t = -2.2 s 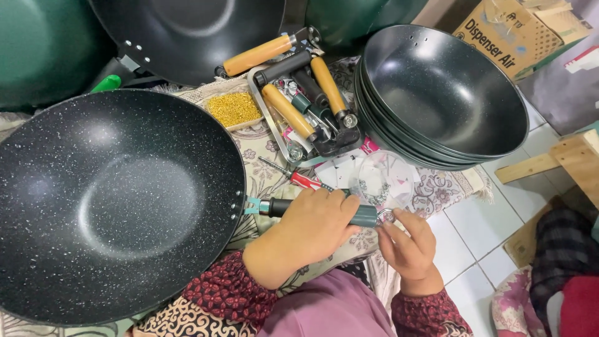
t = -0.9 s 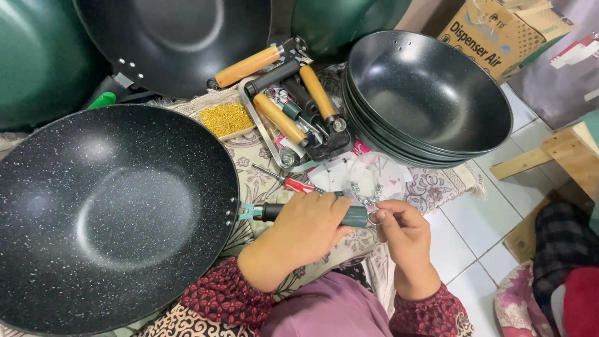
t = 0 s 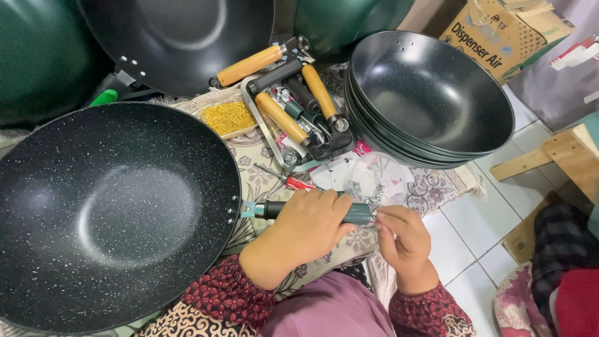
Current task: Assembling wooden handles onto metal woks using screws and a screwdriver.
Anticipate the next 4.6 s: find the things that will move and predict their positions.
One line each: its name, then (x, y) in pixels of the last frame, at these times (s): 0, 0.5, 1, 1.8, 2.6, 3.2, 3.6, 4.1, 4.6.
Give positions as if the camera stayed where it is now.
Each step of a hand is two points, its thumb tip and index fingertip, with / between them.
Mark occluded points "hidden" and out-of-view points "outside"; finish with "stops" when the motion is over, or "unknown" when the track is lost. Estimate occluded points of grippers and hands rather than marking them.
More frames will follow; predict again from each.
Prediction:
right hand: (379, 223)/(377, 216) (382, 209)/(382, 199) (375, 211)/(375, 211) (375, 213)/(382, 200) (378, 204)/(378, 198) (379, 208)/(374, 210) (380, 206)/(380, 200) (377, 209)/(376, 208) (377, 207)/(382, 193)

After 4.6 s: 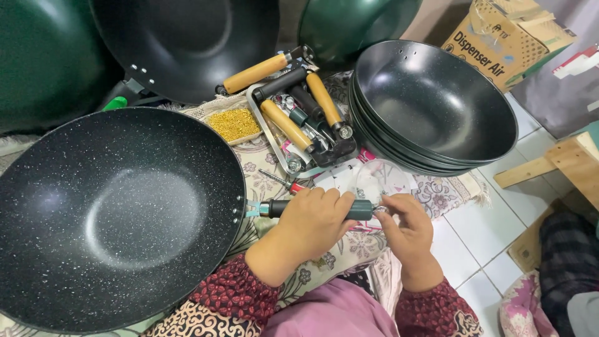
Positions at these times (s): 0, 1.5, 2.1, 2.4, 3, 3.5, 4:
right hand: (378, 210)/(383, 196) (374, 213)/(377, 208) (384, 222)/(390, 220) (378, 215)/(374, 218) (378, 216)/(374, 219) (378, 214)/(382, 209) (378, 215)/(378, 215)

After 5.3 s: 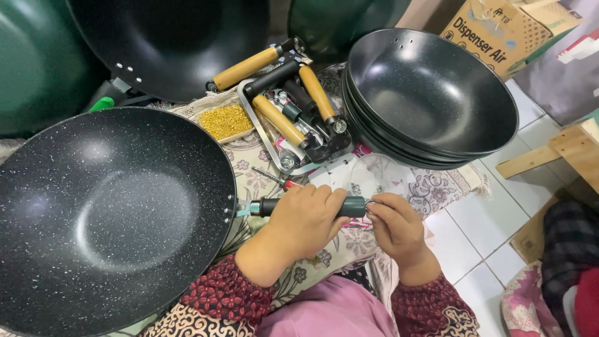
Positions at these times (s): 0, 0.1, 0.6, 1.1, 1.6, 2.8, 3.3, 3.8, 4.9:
metal hanging ring screw: (371, 207) (370, 207) (370, 208) (371, 208) (371, 211) (370, 210) (370, 210) (373, 208) (361, 147)
left hand: (345, 215)/(342, 191) (347, 216)/(342, 191) (346, 217)/(342, 193) (355, 223)/(360, 190) (353, 220)/(347, 197) (348, 219)/(343, 198) (348, 219)/(343, 197) (351, 219)/(337, 199) (343, 160)/(325, 148)
right hand: (368, 211)/(367, 204) (370, 211)/(367, 203) (374, 205)/(370, 198) (373, 209)/(375, 201) (373, 208)/(371, 205) (374, 204)/(372, 203) (372, 200)/(371, 201) (380, 201)/(372, 210) (364, 134)/(359, 153)

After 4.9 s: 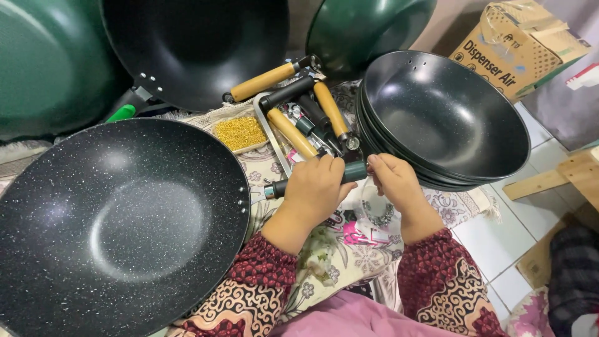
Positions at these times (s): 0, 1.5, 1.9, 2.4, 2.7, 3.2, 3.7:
left hand: (353, 180)/(336, 167) (352, 180)/(337, 166) (352, 179)/(337, 166) (346, 185)/(332, 172) (341, 179)/(330, 160) stops
right hand: (375, 155)/(369, 173) (376, 157)/(371, 178) (370, 175)/(372, 155) (373, 166)/(367, 160) (371, 161)/(367, 152) (367, 163)/(368, 148) (366, 166)/(365, 147)

